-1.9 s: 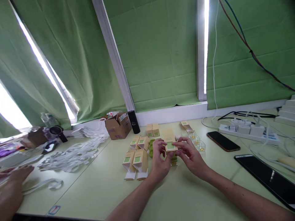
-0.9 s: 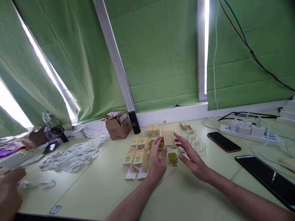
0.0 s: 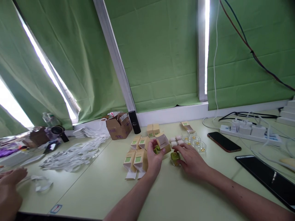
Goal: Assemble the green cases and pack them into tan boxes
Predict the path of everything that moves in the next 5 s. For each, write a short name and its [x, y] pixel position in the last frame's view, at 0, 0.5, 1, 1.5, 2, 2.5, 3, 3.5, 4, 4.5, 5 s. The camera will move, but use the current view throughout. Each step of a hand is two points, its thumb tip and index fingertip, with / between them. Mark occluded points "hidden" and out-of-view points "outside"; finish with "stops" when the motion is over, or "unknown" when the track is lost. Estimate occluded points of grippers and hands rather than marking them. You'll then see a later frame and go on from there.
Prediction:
small tan box with green label: [164, 145] [171, 156] [172, 157] [173, 160] [176, 163] stops
green case with clear base: [176, 158] [182, 156] [182, 155] [183, 143] [175, 147] [179, 146] [176, 151] [175, 154] [174, 157] stops
left hand: [164, 149]/[158, 141] [169, 158]/[166, 146] [165, 148]/[167, 148] [168, 150]/[166, 142] [170, 152]/[169, 143] [165, 155]/[168, 142] stops
right hand: [181, 160]/[173, 151] [185, 159]/[181, 153] [186, 159]/[182, 155] [184, 143]/[183, 136] [179, 150]/[175, 142] [182, 146]/[179, 140] [179, 155]/[177, 149] [179, 152]/[177, 154] [176, 153]/[175, 156] [176, 155]/[174, 159] [183, 143]/[180, 143]

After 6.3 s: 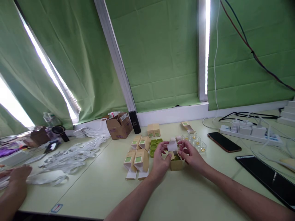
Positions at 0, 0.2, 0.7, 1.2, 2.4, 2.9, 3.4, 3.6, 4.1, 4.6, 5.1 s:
left hand: [171, 156]/[169, 144] [171, 156]/[169, 145] [172, 155]/[167, 149] [172, 155]/[171, 153] [170, 160]/[172, 161] [171, 162]/[173, 164] [172, 158]/[172, 165] [167, 151]/[170, 149] [165, 149]/[167, 157] [165, 148]/[167, 155] [164, 148]/[165, 159]
right hand: [176, 150]/[178, 146] [176, 151]/[177, 146] [175, 152]/[176, 147] [179, 151]/[178, 151] [180, 158]/[180, 161] [181, 162]/[182, 164] [182, 162]/[182, 164] [182, 161]/[180, 157] [183, 151]/[183, 150] [183, 158]/[183, 155] [185, 151]/[183, 151]

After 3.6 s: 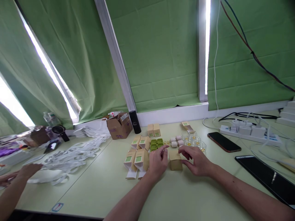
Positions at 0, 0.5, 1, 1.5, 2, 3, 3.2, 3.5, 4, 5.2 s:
small tan box with green label: [175, 161] [175, 161] [175, 160] [176, 160] [176, 159] [166, 129] [167, 130] [165, 129] [163, 128] [162, 128]
left hand: [167, 150]/[170, 149] [165, 148]/[167, 156] [165, 148]/[168, 155] [164, 148]/[165, 158] [171, 151]/[171, 144] [165, 131]/[168, 125] [166, 133]/[167, 129] [167, 135]/[167, 128] [172, 140]/[171, 133] [173, 132]/[167, 125]
right hand: [182, 161]/[180, 156] [183, 151]/[183, 150] [183, 158]/[183, 155] [185, 151]/[183, 151] [186, 158]/[185, 158] [183, 161]/[184, 161] stops

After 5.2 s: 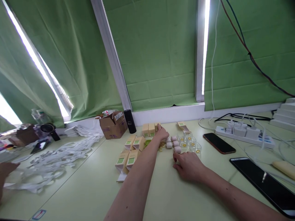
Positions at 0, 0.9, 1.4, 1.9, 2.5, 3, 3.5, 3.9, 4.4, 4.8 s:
green case shell: [147, 151] [149, 154] [149, 155] [162, 156] [168, 150] [169, 151] [168, 151] [168, 153] [158, 147] [153, 143]
left hand: [169, 133]/[163, 126] [148, 150]/[150, 152] [145, 158]/[145, 159] [155, 164]/[159, 167] [154, 150]/[160, 144] [162, 155]/[166, 148] [163, 152]/[163, 148] [162, 158]/[164, 145] [162, 154]/[160, 141] [154, 146]/[152, 136]
right hand: [177, 165]/[177, 163] [177, 164]/[177, 163] [177, 165]/[177, 164] [173, 160]/[168, 150] [173, 155]/[172, 144] [175, 152]/[172, 146] [171, 157]/[169, 146] [171, 157]/[170, 150] [171, 156]/[167, 155] [168, 164]/[163, 161]

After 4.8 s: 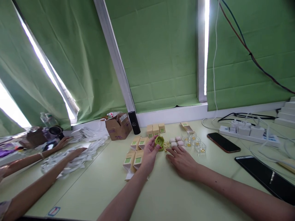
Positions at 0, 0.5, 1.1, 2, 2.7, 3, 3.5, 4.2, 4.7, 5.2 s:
green case shell: [159, 142] [160, 142] [164, 145] [171, 152] stops
small gold ring fitting: hidden [167, 153] [171, 161] [176, 151] [176, 153] [176, 153] [176, 154] [172, 153] [170, 152] [170, 152]
left hand: [160, 145]/[157, 136] [160, 146]/[158, 136] [165, 150]/[162, 140] [175, 159]/[168, 147] [177, 161]/[171, 149] [178, 162]/[171, 150] [177, 160]/[171, 149] [172, 154]/[168, 145] [170, 152]/[169, 156] [170, 152]/[169, 155]
right hand: [174, 163]/[169, 160] [173, 160]/[168, 161] [176, 160]/[169, 161] [178, 152]/[174, 151] [179, 153]/[176, 155] [179, 154]/[176, 156] [179, 155]/[174, 152] [178, 156]/[172, 146] stops

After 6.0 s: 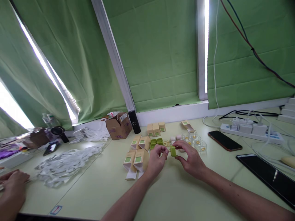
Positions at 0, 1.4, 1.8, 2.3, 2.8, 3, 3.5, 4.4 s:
left hand: [168, 150]/[167, 154] [170, 155]/[171, 145] [170, 154]/[171, 145] [170, 154]/[170, 145] [171, 155]/[170, 145] [171, 155]/[170, 145] [170, 150]/[170, 153] [172, 157]/[175, 147]

